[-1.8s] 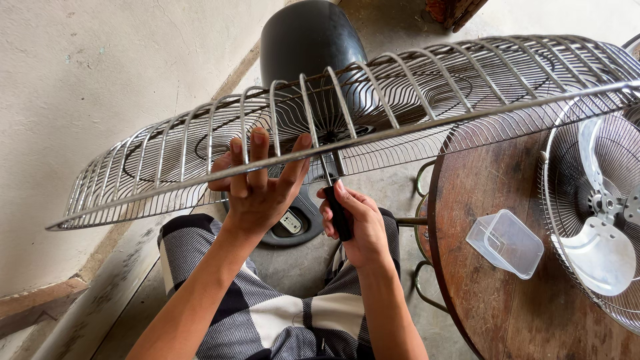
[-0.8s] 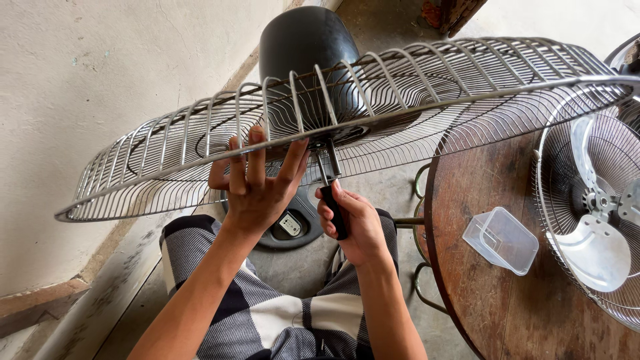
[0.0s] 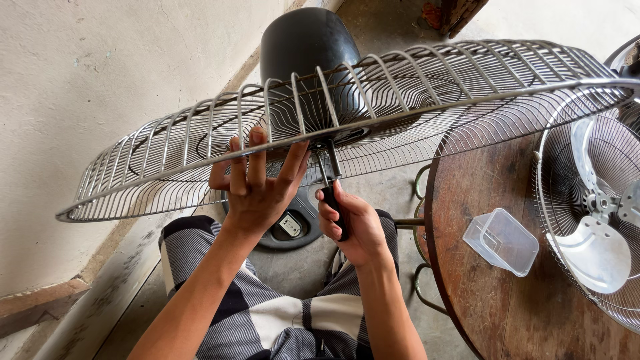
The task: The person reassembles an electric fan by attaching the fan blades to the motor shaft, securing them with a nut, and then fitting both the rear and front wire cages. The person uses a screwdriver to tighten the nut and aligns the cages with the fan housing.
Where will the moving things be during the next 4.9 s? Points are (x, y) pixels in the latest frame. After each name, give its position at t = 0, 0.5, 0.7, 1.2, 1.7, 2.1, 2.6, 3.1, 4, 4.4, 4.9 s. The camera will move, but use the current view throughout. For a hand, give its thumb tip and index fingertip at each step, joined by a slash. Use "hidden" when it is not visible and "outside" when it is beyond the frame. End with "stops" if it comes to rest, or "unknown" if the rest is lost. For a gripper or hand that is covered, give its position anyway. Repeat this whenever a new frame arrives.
left hand: (301, 161)/(302, 139) (302, 162)/(302, 141) (302, 163)/(302, 144) (303, 166)/(306, 148) (302, 169)/(306, 148) (304, 167)/(306, 146) (301, 169)/(305, 146) (301, 165)/(300, 145) (302, 166)/(300, 145) (306, 171)/(306, 156) (309, 166)/(308, 153)
right hand: (341, 183)/(323, 198) (342, 182)/(325, 200) (342, 180)/(324, 199) (331, 192)/(328, 189) (337, 187)/(319, 189) (341, 185)/(319, 194) (344, 182)/(318, 196) (329, 196)/(332, 193) (345, 190)/(321, 197) (344, 189)/(323, 196) (334, 195)/(322, 193)

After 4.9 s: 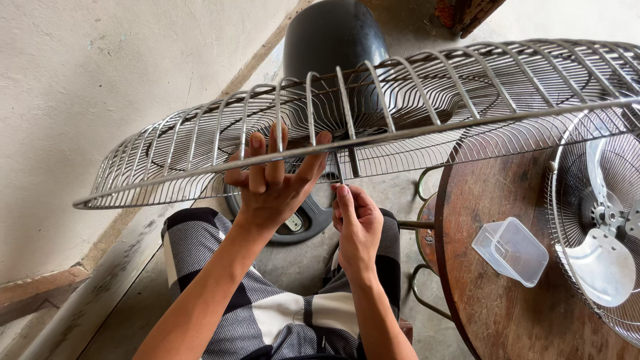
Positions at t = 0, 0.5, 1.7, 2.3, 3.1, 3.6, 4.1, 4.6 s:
black-handled screwdriver: (342, 187) (352, 198) (350, 198) (351, 195) (345, 183) (349, 198) stops
right hand: (344, 190)/(332, 187) (343, 191)/(341, 185) (361, 183)/(340, 198) (361, 179)/(348, 198) (347, 190)/(340, 185) (359, 186)/(339, 189) (362, 183)/(338, 192) (362, 181)/(338, 197)

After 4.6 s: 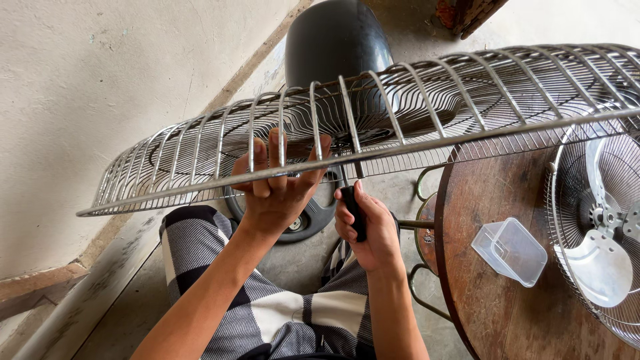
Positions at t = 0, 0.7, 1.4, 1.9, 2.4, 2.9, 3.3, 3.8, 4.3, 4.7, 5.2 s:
black-handled screwdriver: (350, 198) (360, 200) outside (627, 181) (633, 182) (599, 190) (565, 228) (557, 306) (525, 332) (491, 317) (486, 306)
rear wire fan cage: (354, 132) (353, 127) (381, 163) (363, 156) (352, 144) (336, 134) (334, 127) (301, 124) stops
left hand: (317, 167)/(323, 146) (315, 164)/(319, 145) (294, 142)/(231, 123) (251, 86)/(217, 75) (203, 89)/(177, 89) (224, 119)/(179, 87) (272, 187)/(171, 170) (419, 278)/(424, 241) (482, 338)/(499, 298) (471, 334)/(487, 302) (454, 317)/(471, 288)
right hand: (363, 182)/(339, 198) (377, 189)/(350, 197) outside (628, 155)/(610, 153) (634, 154)/(615, 149) (599, 166)/(585, 159) (554, 201)/(624, 174) (541, 289)/(570, 269) (521, 341)/(539, 330) (496, 330)/(508, 316) (488, 316)/(503, 300)

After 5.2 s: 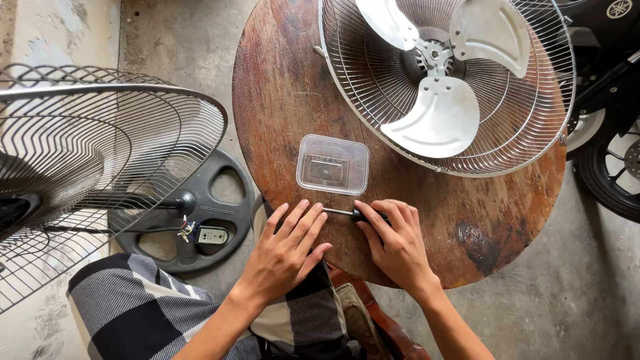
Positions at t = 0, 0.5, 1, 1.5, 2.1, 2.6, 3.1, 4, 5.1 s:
three-bladed metal fan propeller: (435, 54) (435, 54) (435, 54) (435, 54) (422, 59) (429, 51) (432, 18) (348, 100) (277, 278)
left hand: (326, 249)/(323, 213) (326, 246)/(325, 211) (376, 247)/(374, 213) (419, 170)/(415, 137) (406, 156)/(399, 126) (423, 149)/(414, 106) (427, 162)/(424, 113) (302, 241)/(282, 199) (200, 302)/(213, 282)
right hand: (360, 225)/(359, 203) (364, 227)/(367, 204) (427, 222)/(436, 204) (460, 165)/(474, 144) (432, 150)/(445, 131) (442, 146)/(469, 117) (450, 148)/(483, 112) (366, 207)/(365, 189) (306, 326)/(307, 307)

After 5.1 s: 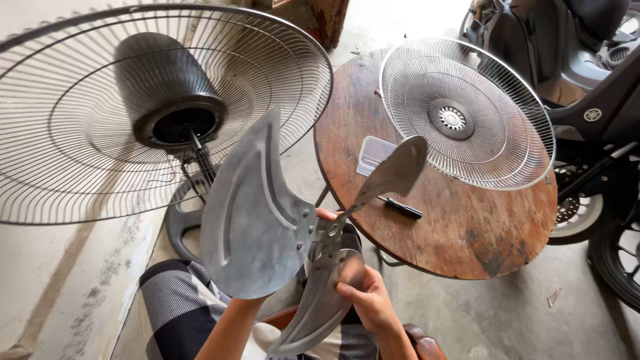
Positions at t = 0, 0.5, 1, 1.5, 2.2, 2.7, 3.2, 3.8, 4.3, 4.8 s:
three-bladed metal fan propeller: (333, 231) (296, 261) (285, 250) (284, 249) (275, 252) (275, 248) (259, 248) (255, 260) (262, 258) (263, 257)
left hand: (286, 221)/(297, 211) (287, 243)/(292, 232) (281, 250)/(280, 241) (279, 255)/(275, 246) (267, 259)/(262, 256) (273, 254)/(268, 246) (266, 249)/(256, 245) (254, 246)/(258, 246) stops
right hand: (341, 287)/(342, 275) (310, 285)/(309, 252) (299, 278)/(301, 250) (315, 255)/(301, 250) (301, 255)/(292, 241) (300, 252)/(293, 253) (294, 252)/(292, 241) (269, 232)/(267, 222) (274, 230)/(276, 219) (272, 229)/(276, 220)

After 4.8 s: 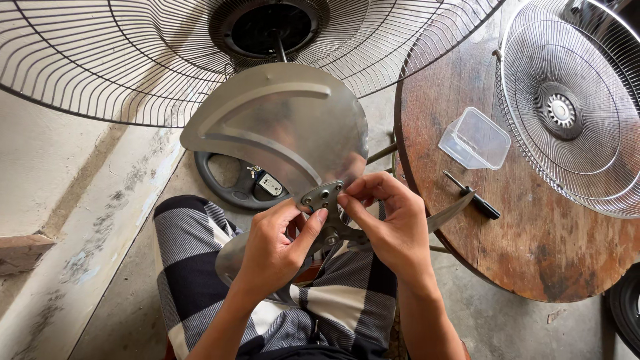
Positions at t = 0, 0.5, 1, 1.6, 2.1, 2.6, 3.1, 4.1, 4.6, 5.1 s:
three-bladed metal fan propeller: (332, 235) (329, 235) (326, 233) (318, 233) (321, 232) (321, 229) (317, 216) stops
left hand: (322, 216)/(321, 217) (320, 215)/(319, 218) (317, 213)/(317, 213) (311, 212)/(310, 214) (301, 209)/(306, 211) (297, 202)/(299, 215) (305, 197)/(295, 193) (313, 192)/(301, 186) (307, 194)/(298, 191) (311, 195)/(299, 191)
right hand: (341, 202)/(349, 192) (343, 202)/(350, 192) (339, 199)/(346, 188) (340, 188)/(339, 178) (341, 190)/(346, 179) (327, 206)/(342, 188) (334, 198)/(352, 187) (330, 199)/(348, 192) stops

